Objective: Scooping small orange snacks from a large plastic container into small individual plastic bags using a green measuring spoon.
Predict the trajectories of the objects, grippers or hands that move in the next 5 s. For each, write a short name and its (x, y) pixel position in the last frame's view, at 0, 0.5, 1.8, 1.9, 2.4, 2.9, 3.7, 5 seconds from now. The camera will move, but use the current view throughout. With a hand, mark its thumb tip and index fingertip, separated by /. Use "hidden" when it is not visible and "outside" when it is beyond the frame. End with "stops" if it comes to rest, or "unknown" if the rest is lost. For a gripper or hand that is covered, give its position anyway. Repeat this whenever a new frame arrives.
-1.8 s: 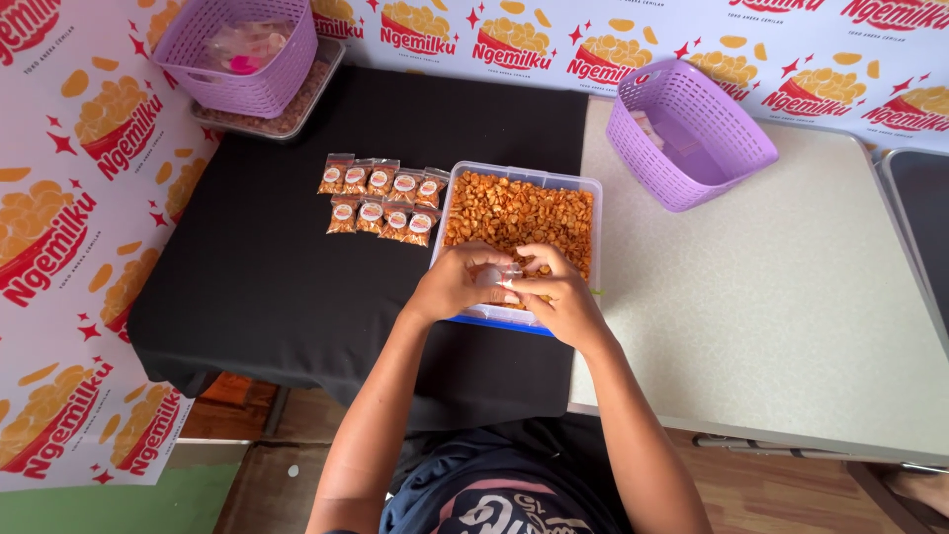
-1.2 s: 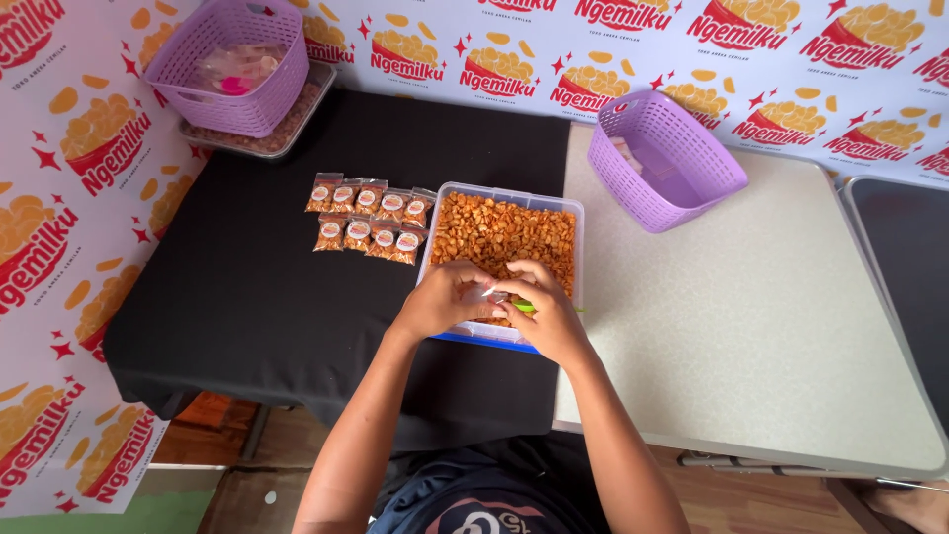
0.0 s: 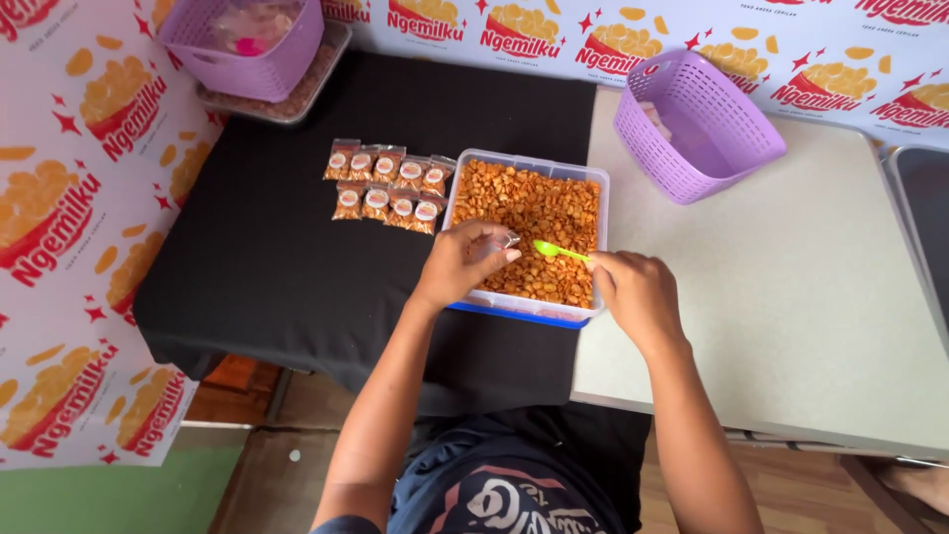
green measuring spoon: (560, 251) (541, 256) (552, 250) (544, 250) (533, 258) (524, 266) (527, 265) (531, 241)
right hand: (599, 270)/(586, 265) (556, 268)/(545, 251) (568, 243)/(557, 229) (561, 244)/(547, 231) (555, 255)/(539, 249) (546, 266)/(529, 258) (555, 255)/(540, 249) (557, 247)/(538, 238)

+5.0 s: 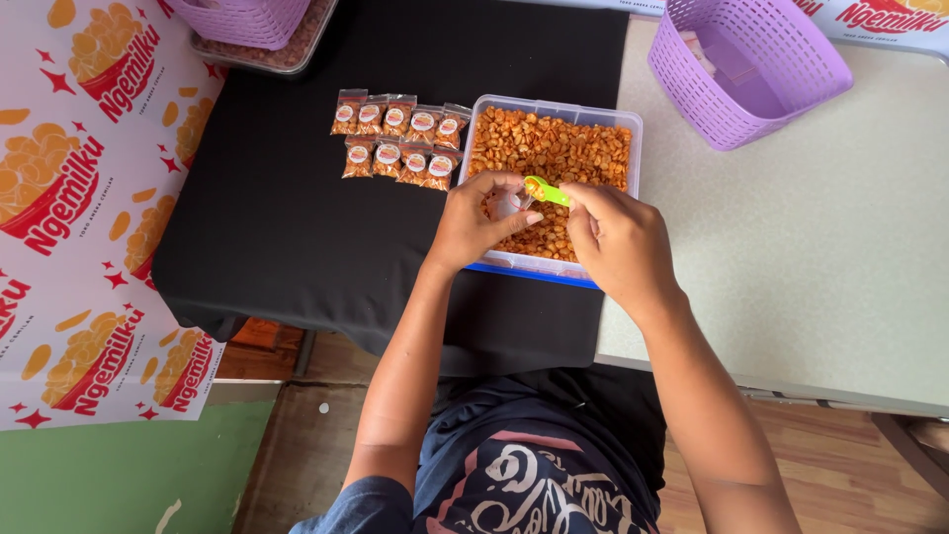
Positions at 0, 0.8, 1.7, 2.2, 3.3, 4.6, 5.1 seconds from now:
green measuring spoon: (552, 194) (559, 179) (553, 215) (548, 218) (539, 225) (561, 195) (565, 179)
small clear plastic bag: (507, 203) (510, 195) (491, 179) (499, 179) (504, 185) (506, 187) (507, 194)
left hand: (538, 221)/(521, 184) (534, 208)/(521, 178) (511, 189)/(504, 150) (509, 188)/(506, 149) (516, 188)/(515, 159) (519, 192)/(511, 161) (533, 207)/(513, 164)
right hand: (581, 200)/(559, 190) (596, 195)/(573, 179) (575, 213)/(563, 200) (567, 218)/(557, 207) (559, 223)/(549, 218) (598, 197)/(586, 186) (603, 188)/(593, 172)

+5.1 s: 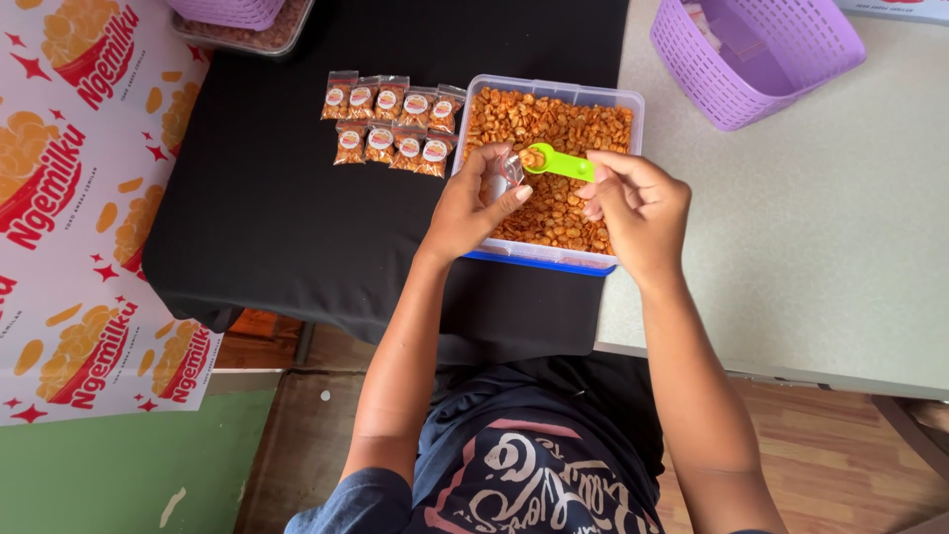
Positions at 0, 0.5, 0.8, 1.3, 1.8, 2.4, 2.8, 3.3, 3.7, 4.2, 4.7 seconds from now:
green measuring spoon: (562, 163) (551, 173) (543, 177) (524, 184) (559, 166) (553, 183) (545, 187) (542, 191) stops
left hand: (529, 193)/(508, 148) (536, 200)/(512, 154) (536, 203)/(512, 153) (538, 207)/(514, 156) (527, 197)/(509, 174) (529, 203)/(514, 166) stops
right hand: (602, 172)/(591, 155) (586, 185)/(568, 170) (574, 191)/(556, 183) (561, 202)/(535, 186) (593, 173)/(582, 156) (573, 181)/(563, 171) (573, 174)/(560, 171) (568, 179)/(555, 175) stops

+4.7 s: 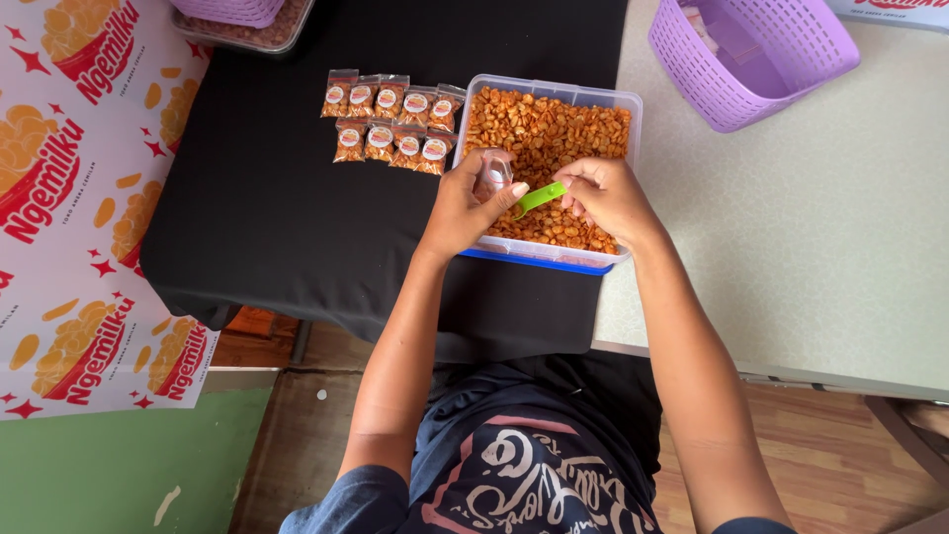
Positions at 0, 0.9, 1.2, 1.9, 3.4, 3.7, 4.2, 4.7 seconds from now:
green measuring spoon: (540, 196) (531, 211) (532, 213) (571, 156) (523, 189) (520, 197) (528, 185) (528, 187)
small clear plastic bag: (494, 175) (493, 177) (494, 176) (494, 177) (504, 202) (509, 214) (512, 193) (513, 199)
left hand: (523, 191)/(511, 163) (524, 191)/(512, 164) (524, 192)/(511, 165) (525, 192)/(511, 165) (537, 216)/(512, 193) (529, 223)/(511, 197) (523, 214)/(506, 168) (520, 214)/(517, 180)
right hand: (565, 180)/(555, 177) (558, 193)/(549, 192) (560, 193)/(550, 192) (617, 144)/(607, 139) (557, 175)/(537, 173) (550, 183)/(533, 179) (558, 178)/(540, 173) (560, 179)/(542, 173)

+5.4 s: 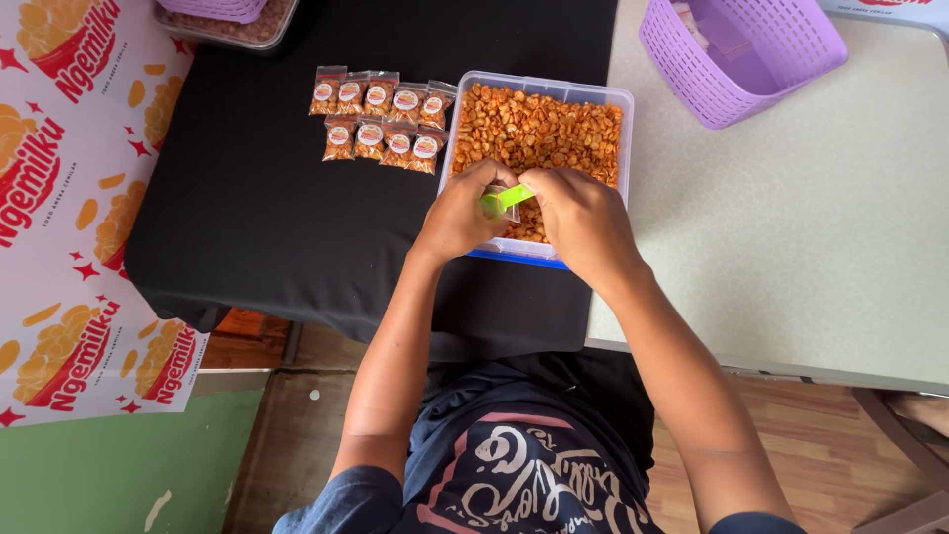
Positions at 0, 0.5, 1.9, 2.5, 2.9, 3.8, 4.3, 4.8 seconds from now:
green measuring spoon: (510, 197) (514, 191) (539, 181) (530, 195) (527, 202) (525, 204) (531, 192) (555, 146)
small clear plastic bag: (501, 209) (504, 205) (482, 177) stops
left hand: (502, 221)/(512, 188) (513, 217)/(510, 183) (512, 187)/(495, 167) (511, 182)/(494, 160) (513, 182)/(495, 161) (513, 184)/(496, 164) stops
right hand: (541, 187)/(522, 180) (550, 183)/(529, 175) (574, 168)/(564, 160) (558, 182)/(545, 179) (556, 186)/(543, 183) (551, 186)/(541, 184) (560, 177)/(549, 175) (605, 140)/(593, 135)

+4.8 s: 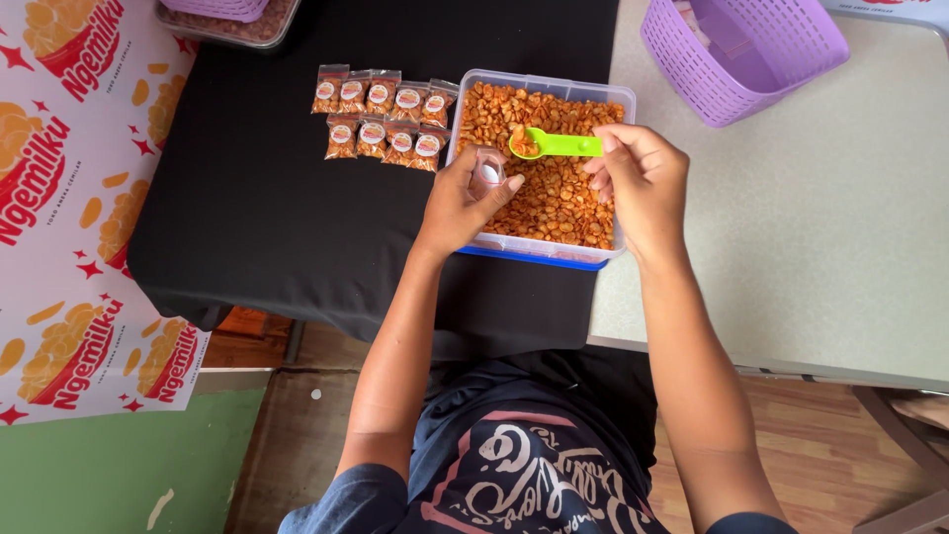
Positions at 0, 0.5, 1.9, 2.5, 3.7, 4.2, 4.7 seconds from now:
green measuring spoon: (558, 144) (544, 159) (508, 193) (511, 185) (562, 149) (546, 179) (530, 187)
small clear plastic bag: (486, 175) (491, 176) (491, 190) (495, 196) (486, 177) (476, 171) (478, 169)
left hand: (518, 184)/(502, 166) (519, 189)/(503, 176) (528, 210)/(509, 184) (524, 210)/(510, 183) (521, 194)/(500, 166) (504, 178)/(490, 155) (505, 180)/(484, 149)
right hand: (608, 138)/(595, 133) (592, 151)/(579, 144) (547, 181)/(520, 181) (549, 175)/(524, 173) (615, 148)/(598, 136) (577, 168)/(563, 163) (557, 177)/(547, 172)

